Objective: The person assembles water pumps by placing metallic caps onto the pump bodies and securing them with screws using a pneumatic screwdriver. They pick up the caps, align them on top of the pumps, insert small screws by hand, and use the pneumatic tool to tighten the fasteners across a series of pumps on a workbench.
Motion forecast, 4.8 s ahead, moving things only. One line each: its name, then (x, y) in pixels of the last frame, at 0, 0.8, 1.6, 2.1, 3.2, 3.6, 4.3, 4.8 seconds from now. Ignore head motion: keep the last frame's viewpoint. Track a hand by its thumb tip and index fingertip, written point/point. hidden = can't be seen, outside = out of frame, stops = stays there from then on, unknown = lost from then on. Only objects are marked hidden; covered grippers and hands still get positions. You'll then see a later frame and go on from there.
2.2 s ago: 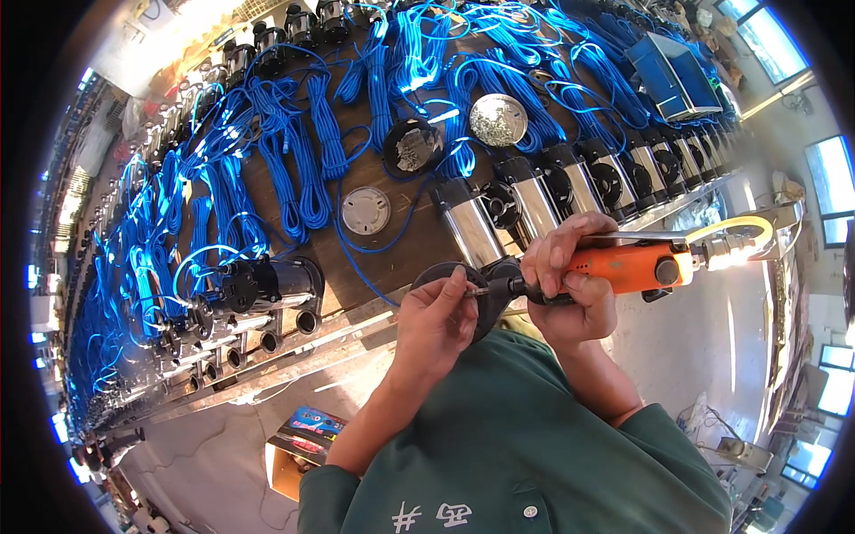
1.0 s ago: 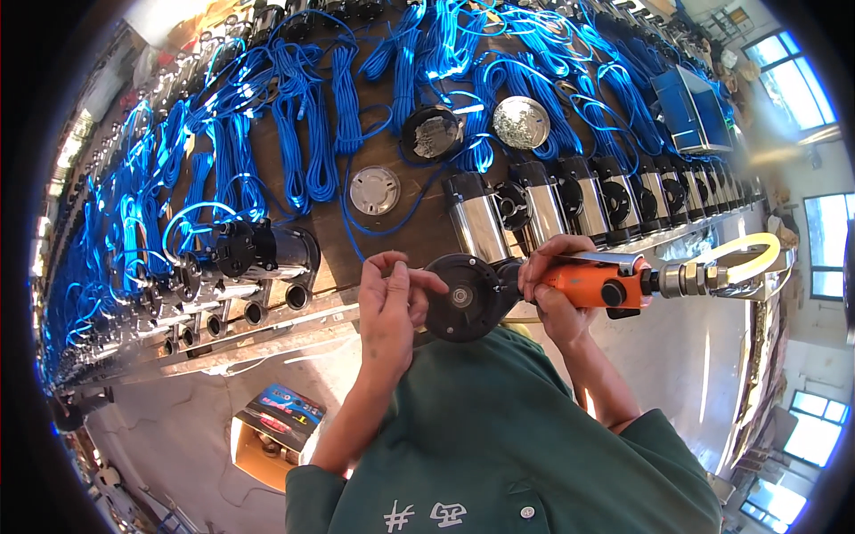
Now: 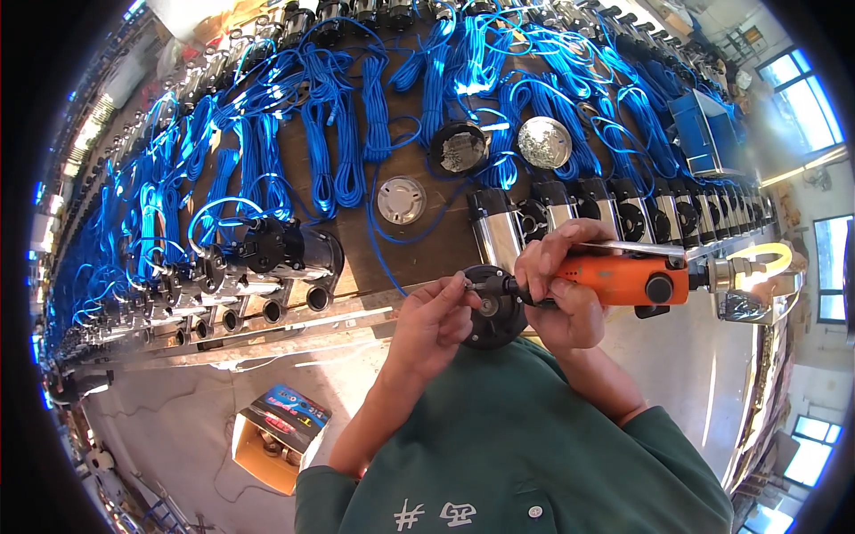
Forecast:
orange pneumatic screwdriver: (615, 280) (556, 251) (559, 252) (596, 230) (667, 284) (681, 296) (625, 313) (615, 322)
left hand: (452, 279)/(463, 289) (460, 263)/(466, 275) (411, 261)/(421, 260) (481, 242)/(489, 240) (517, 260)/(521, 266) (543, 281)/(545, 288) (500, 265)/(511, 255) (503, 159)/(507, 171)
right hand: (562, 287)/(570, 227) (501, 258)/(506, 217) (503, 261)/(504, 222) (545, 242)/(553, 206) (638, 280)/(648, 245) (661, 296)/(656, 272) (586, 312)/(603, 285) (577, 314)/(589, 288)

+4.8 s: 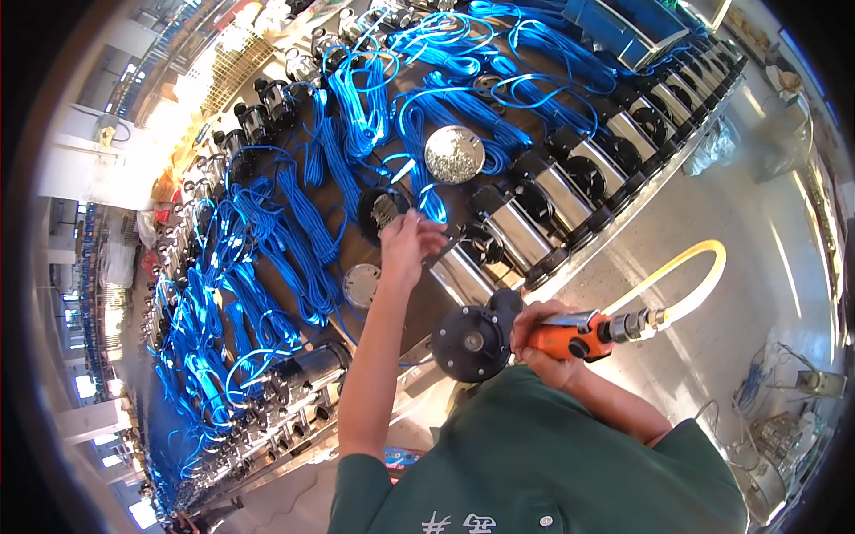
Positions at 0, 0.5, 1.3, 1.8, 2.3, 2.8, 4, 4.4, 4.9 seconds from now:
orange pneumatic screwdriver: (568, 338) (565, 342) (642, 288) (625, 289) (620, 280) (626, 282) (661, 270) (648, 277) (642, 268)
round slotted metal cap: (362, 284) (367, 285) (464, 344) (478, 351) (480, 343) stops
left hand: (412, 211)/(424, 217) (353, 267)/(352, 258) (457, 381)/(457, 363) (497, 378)/(483, 324) (485, 376)/(477, 297) (379, 223)/(377, 216) (389, 231)/(401, 221) (440, 287)/(459, 285) (442, 288)/(461, 288)
right hand: (521, 347)/(518, 321) (526, 351)/(522, 334) (610, 302)/(602, 265) (598, 304)/(590, 270) (592, 294)/(583, 265) (604, 290)/(599, 266) (628, 274)/(627, 235) (602, 288)/(600, 245) (598, 275)/(595, 230)

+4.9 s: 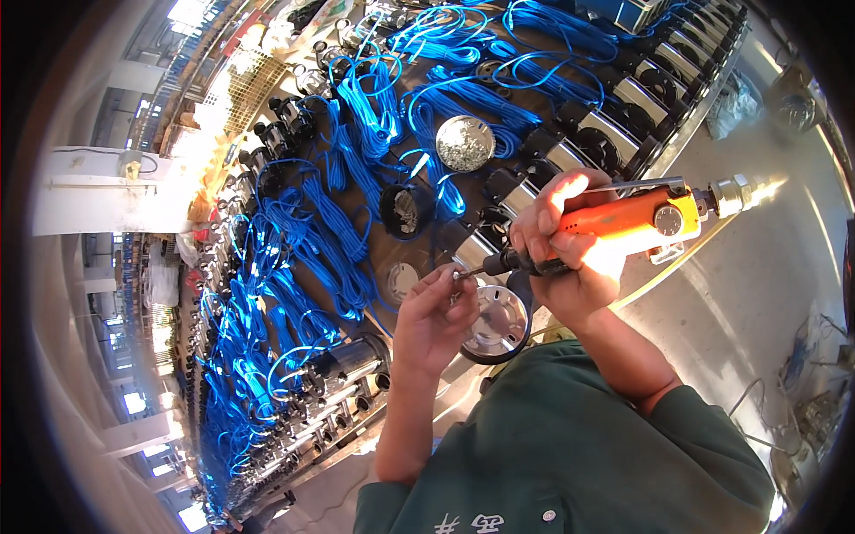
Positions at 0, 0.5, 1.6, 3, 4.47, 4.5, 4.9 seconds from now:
orange pneumatic screwdriver: (620, 228) (602, 232) (539, 246) (543, 285) (573, 295) (579, 296) (591, 299)
left hand: (442, 272)/(461, 270) (476, 282)/(484, 282) (466, 339)/(446, 321) (441, 321)/(466, 329) (471, 329)/(485, 332) (479, 332)/(492, 334) (507, 363)/(490, 329)
right hand: (567, 240)/(564, 195) (549, 250)/(547, 211) (499, 275)/(486, 238) (490, 310)/(488, 271) (522, 319)/(522, 280) (530, 321)/(529, 280) (548, 323)/(542, 287)

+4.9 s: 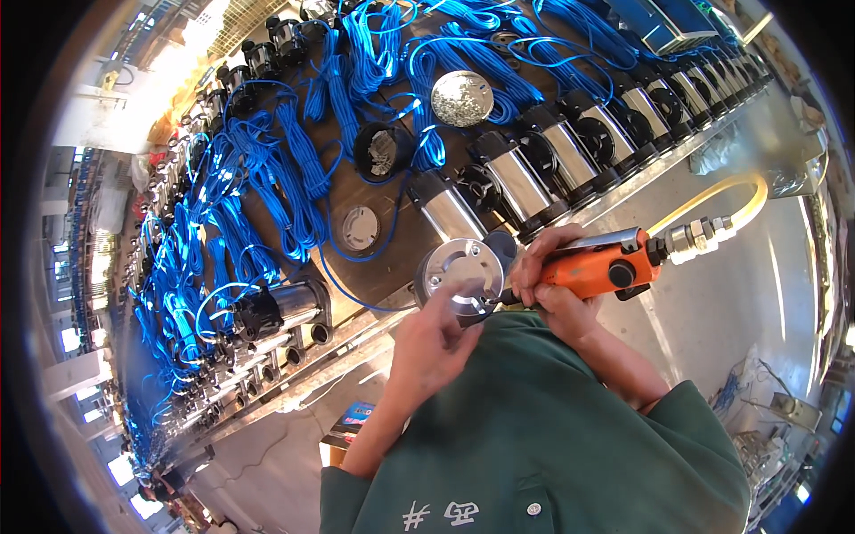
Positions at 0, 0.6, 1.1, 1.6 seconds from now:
orange pneumatic screwdriver: (590, 270) (571, 288) (648, 217) (553, 166)
round slotted metal cap: (359, 228) (357, 230) (366, 178) (547, 78)
left hand: (473, 329)/(461, 288) (377, 252)/(365, 241) (392, 199)/(380, 193) (501, 304)/(475, 239)
right hand: (537, 288)/(541, 247) (511, 300)/(516, 282) (617, 213)/(611, 182) (534, 152)/(530, 162)

